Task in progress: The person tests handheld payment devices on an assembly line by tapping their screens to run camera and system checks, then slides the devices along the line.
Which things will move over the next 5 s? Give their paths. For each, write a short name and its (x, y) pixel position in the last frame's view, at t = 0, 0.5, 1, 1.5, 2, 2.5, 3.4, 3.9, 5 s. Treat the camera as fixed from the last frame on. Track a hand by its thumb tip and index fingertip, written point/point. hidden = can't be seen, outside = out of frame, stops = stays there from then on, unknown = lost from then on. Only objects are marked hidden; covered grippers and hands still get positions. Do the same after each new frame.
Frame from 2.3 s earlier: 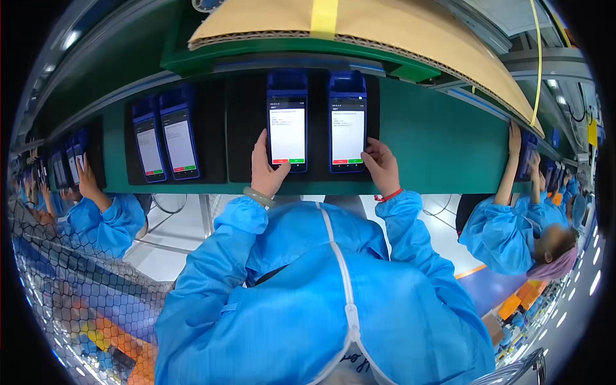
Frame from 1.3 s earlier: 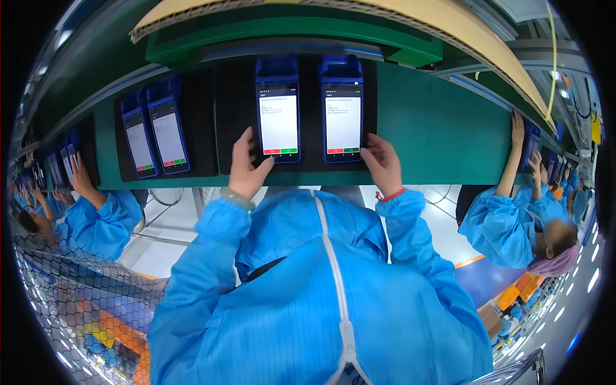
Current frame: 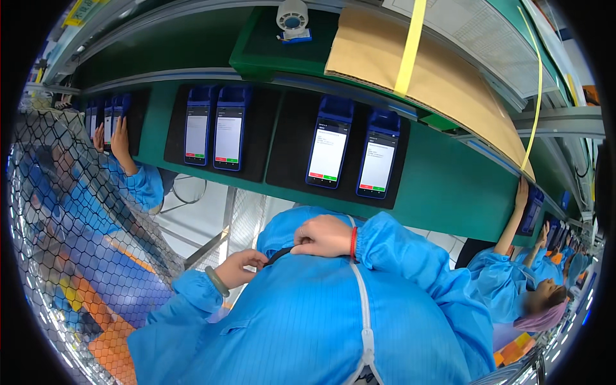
left hand: (261, 274)/(266, 261) (262, 274)/(265, 264) (265, 279)/(264, 269) (292, 174)/(287, 153) (320, 182)/(307, 144) (320, 175)/(304, 142) (170, 128)/(166, 134) (170, 131)/(162, 134) (315, 202)/(310, 191)
right hand: (295, 249)/(302, 244) (300, 252)/(303, 248) (303, 253)/(304, 251) (401, 190)/(400, 186) (378, 191)/(389, 173) (378, 189)/(389, 171) (397, 199)/(398, 190) (383, 196)/(387, 184) (368, 219)/(368, 214)

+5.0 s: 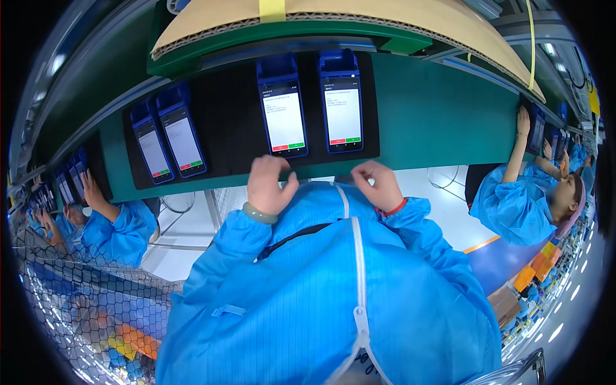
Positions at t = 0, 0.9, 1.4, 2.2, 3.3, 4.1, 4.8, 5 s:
left hand: (293, 177)/(284, 166) (315, 194)/(309, 192) (301, 193)/(300, 189) (272, 158)/(263, 123) (275, 154)/(263, 118) (291, 144)/(262, 115) (282, 151)/(263, 115) (282, 150)/(263, 115)
right hand: (356, 177)/(356, 171) (339, 188)/(343, 187) (330, 196)/(333, 194) (343, 149)/(364, 119) (347, 146)/(365, 115) (354, 139)/(364, 117) (357, 141)/(363, 118) (357, 143)/(363, 118)

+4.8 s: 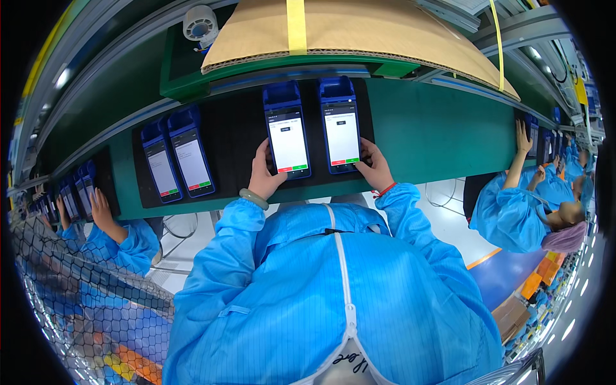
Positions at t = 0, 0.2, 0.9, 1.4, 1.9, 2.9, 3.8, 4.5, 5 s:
black mat with two blue payment terminals: (300, 132) (300, 132) (300, 132) (300, 132) (300, 132) (300, 132) (295, 135) (243, 143) (232, 147)
black mat with two blue payment terminals: (183, 155) (183, 155) (183, 155) (183, 155) (193, 160) (191, 157) (194, 154) (180, 157) (168, 162)
left hand: (286, 174)/(268, 140) (286, 173)/(268, 140) (284, 174)/(268, 140) (182, 159)/(180, 151) (146, 192)/(138, 216) (137, 168)/(129, 179) (146, 165)/(138, 173) (162, 169)/(151, 168) (187, 183)/(167, 162)
right hand: (356, 163)/(361, 140) (356, 165)/(361, 141) (339, 163)/(362, 139) (374, 161)/(379, 151) (386, 178)/(389, 167) (349, 171)/(369, 148) (304, 202)/(296, 183) (233, 186)/(235, 167) (228, 178)/(237, 156)

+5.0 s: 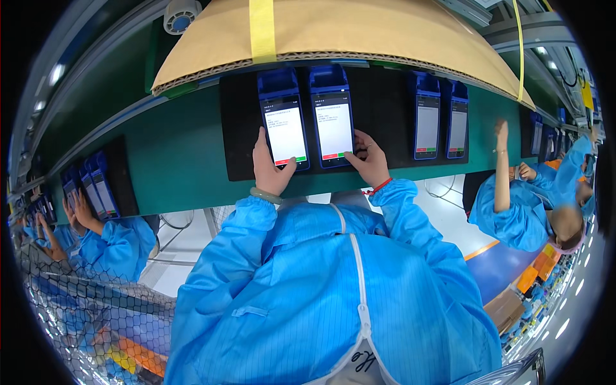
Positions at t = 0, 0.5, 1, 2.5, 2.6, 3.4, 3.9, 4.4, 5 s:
black mat with two blue payment terminals: (101, 185) (101, 185) (104, 184) (150, 167) (150, 166) (150, 173) (159, 174) (158, 178) (181, 158)
left hand: (291, 157)/(263, 130) (231, 148)/(220, 136) (138, 187)/(134, 185) (206, 165)/(200, 167) (207, 168)/(202, 170) (233, 151)/(213, 138) (136, 216)/(141, 222) (144, 221)/(142, 218) (158, 205)/(148, 206)
right hand: (347, 154)/(355, 133) (351, 152)/(353, 137) (370, 146)/(367, 142) (356, 157)/(357, 150) (353, 159)/(356, 151) (357, 158)/(358, 148) (359, 160)/(360, 154) (375, 145)/(389, 135) (380, 146)/(391, 142)

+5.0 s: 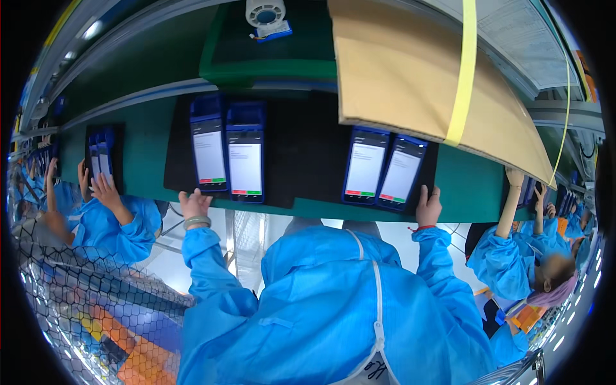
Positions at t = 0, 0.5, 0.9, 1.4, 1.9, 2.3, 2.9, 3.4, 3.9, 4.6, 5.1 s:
left hand: (196, 190)/(184, 188) (230, 212)/(215, 193) (234, 212)/(215, 185) (232, 204)/(215, 179) (276, 204)/(277, 189) (224, 201)/(206, 182) (231, 205)/(207, 189) (236, 207)/(213, 191) (258, 218)/(245, 196) (270, 210)/(267, 191) (335, 200)/(332, 170)
right hand: (424, 187)/(432, 185) (287, 207)/(265, 195) (292, 212)/(266, 200) (338, 220)/(332, 213) (366, 220)/(361, 214) (352, 217)/(347, 210) (361, 218)/(356, 212) (362, 222)/(357, 216) (356, 223)/(351, 217) (364, 223)/(359, 217) (381, 202)/(405, 187)

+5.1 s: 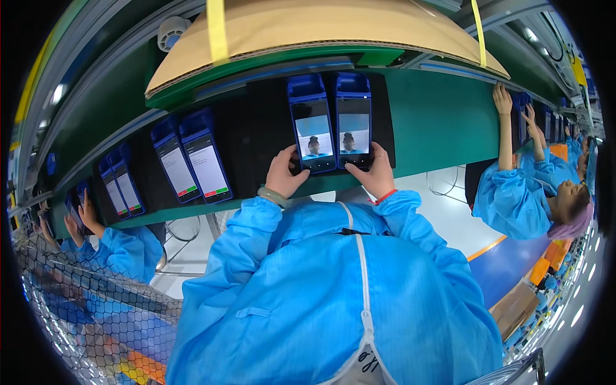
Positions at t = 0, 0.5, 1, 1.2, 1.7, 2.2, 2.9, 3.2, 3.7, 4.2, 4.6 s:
left hand: (306, 173)/(296, 145) (310, 168)/(293, 147) (307, 172)/(292, 147) (309, 168)/(292, 147) (316, 163)/(294, 149) (314, 166)/(294, 146) (314, 165)/(295, 146) (307, 169)/(294, 145) stops
right hand: (351, 164)/(374, 144) (349, 164)/(373, 143) (359, 163)/(372, 144) (363, 161)/(368, 146) (360, 160)/(366, 148) (362, 157)/(368, 147) (362, 157)/(368, 145) (361, 160)/(369, 145) (352, 157)/(371, 144) (357, 159)/(372, 142) (360, 160)/(371, 141)

